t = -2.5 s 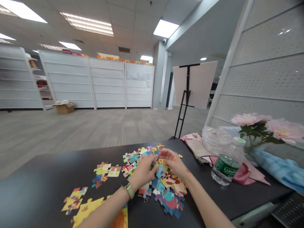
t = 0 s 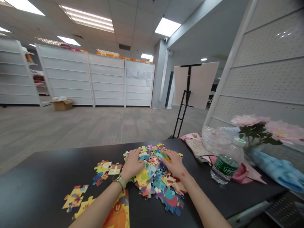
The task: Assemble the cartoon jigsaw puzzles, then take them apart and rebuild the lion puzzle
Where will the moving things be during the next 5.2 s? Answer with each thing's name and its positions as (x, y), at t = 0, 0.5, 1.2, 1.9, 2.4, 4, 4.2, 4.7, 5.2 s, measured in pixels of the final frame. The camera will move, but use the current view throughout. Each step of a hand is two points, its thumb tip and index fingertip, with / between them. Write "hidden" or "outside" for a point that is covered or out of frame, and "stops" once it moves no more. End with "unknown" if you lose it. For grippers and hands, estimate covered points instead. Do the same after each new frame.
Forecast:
small yellow-orange puzzle section: (75, 198) (75, 198) (75, 198) (75, 198) (75, 198) (69, 204) (70, 204) (74, 204) (68, 209)
left hand: (142, 161)/(144, 151) (140, 158)/(145, 149) (141, 157)/(145, 151) (147, 169)/(149, 160) (143, 155)/(145, 152) outside/(65, 211) outside/(60, 222) outside/(61, 218) outside
right hand: (163, 158)/(163, 152) (167, 154)/(167, 149) (170, 152)/(171, 147) (166, 157)/(163, 151) (175, 149)/(173, 148) unknown

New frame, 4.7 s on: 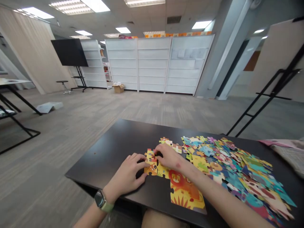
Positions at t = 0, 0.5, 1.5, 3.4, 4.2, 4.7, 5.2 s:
assembled lion puzzle section: (184, 189) (184, 189) (184, 189) (200, 189) (202, 193) stops
yellow puzzle piece with green leaf: (200, 164) (200, 164) (200, 164) (200, 164) (196, 163) (170, 178) (155, 184)
small yellow-orange puzzle section: (151, 163) (148, 164) (141, 156) hidden (144, 160) (141, 158) (141, 158)
left hand: (145, 173)/(151, 168) (145, 176)/(146, 172) (137, 160)/(143, 157) unknown
right hand: (159, 156)/(153, 156) (154, 155)/(151, 147) (145, 158)/(145, 158) (192, 202)/(187, 190) (209, 168)/(200, 155) (183, 189)/(180, 183) (197, 190)/(190, 186)

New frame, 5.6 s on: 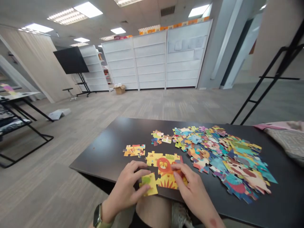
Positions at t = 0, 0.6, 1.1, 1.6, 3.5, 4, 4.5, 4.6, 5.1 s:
yellow puzzle piece with green leaf: (149, 184) (150, 181) (150, 175) (150, 170) stops
pale yellow-green puzzle piece: (157, 134) (157, 134) (157, 134) (157, 134) (152, 127) hidden hidden hidden hidden
left hand: (149, 185)/(151, 175) (149, 192)/(154, 179) (148, 179)/(155, 178) (157, 187)/(158, 172) (150, 125)/(151, 124) (165, 148)/(170, 139) (164, 141)/(164, 139) (163, 140)/(163, 139) (160, 140)/(162, 138)
right hand: (175, 171)/(170, 170) (175, 172)/(170, 172) (174, 173)/(169, 172) (185, 172)/(176, 167) unknown

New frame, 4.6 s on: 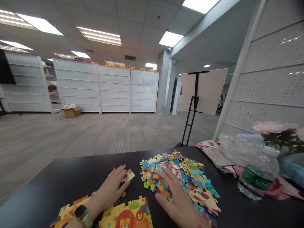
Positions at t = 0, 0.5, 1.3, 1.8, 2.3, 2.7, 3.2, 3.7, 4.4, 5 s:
teal and green puzzle piece: hidden hidden hidden hidden hidden (194, 173) (193, 172) (183, 176) outside outside
left hand: (129, 181)/(128, 178) (125, 182)/(128, 177) (144, 166)/(147, 157) (151, 175)/(153, 173) (162, 182)/(165, 181) (160, 180)/(164, 180) (158, 177)/(163, 178) (109, 209)/(113, 202) outside outside
right hand: (156, 197)/(156, 174) (172, 178)/(170, 170) (191, 175)/(189, 168) (192, 180)/(186, 176) (206, 169)/(205, 161) (203, 175)/(200, 178) (202, 175)/(198, 177) (183, 184)/(186, 171) (144, 223)/(140, 218) outside/(138, 223)

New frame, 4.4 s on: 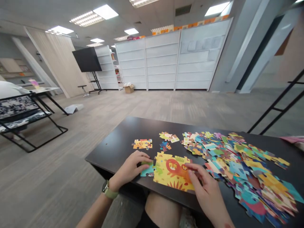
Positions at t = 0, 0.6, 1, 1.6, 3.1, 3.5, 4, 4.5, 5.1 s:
teal and green puzzle piece: (148, 169) (138, 160) (132, 160) (143, 174) (137, 157) stops
olive green puzzle piece: hidden hidden hidden hidden hidden hidden (222, 154) outside hidden
left hand: (150, 166)/(153, 162) (140, 152)/(139, 152) (130, 166)/(136, 160) (146, 182)/(148, 175) unknown
right hand: (190, 171)/(185, 168) (188, 173)/(184, 169) (187, 173)/(184, 169) (188, 172)/(183, 170) outside (296, 210)/(292, 194) outside outside outside/(290, 170)

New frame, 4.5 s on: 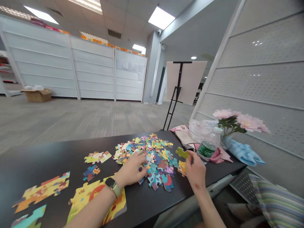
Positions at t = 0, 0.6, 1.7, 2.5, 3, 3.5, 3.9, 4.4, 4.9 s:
teal and yellow puzzle piece: hidden hidden hidden hidden (163, 142) (165, 139) (154, 145) (168, 166) (118, 189)
left hand: (145, 167)/(147, 166) (161, 173)/(162, 167) (153, 168)/(156, 163) (148, 160)/(149, 157) (147, 159)/(149, 157) (147, 159)/(150, 156) (146, 152)/(145, 144) (134, 151)/(136, 150) (126, 193)/(122, 175)
right hand: (187, 157)/(184, 153) (177, 153)/(171, 147) (166, 158)/(165, 159) (166, 145)/(162, 138) (165, 140)/(164, 138) (168, 137)/(170, 138) (157, 144)/(160, 145) (168, 168)/(165, 160) (133, 166)/(129, 164)

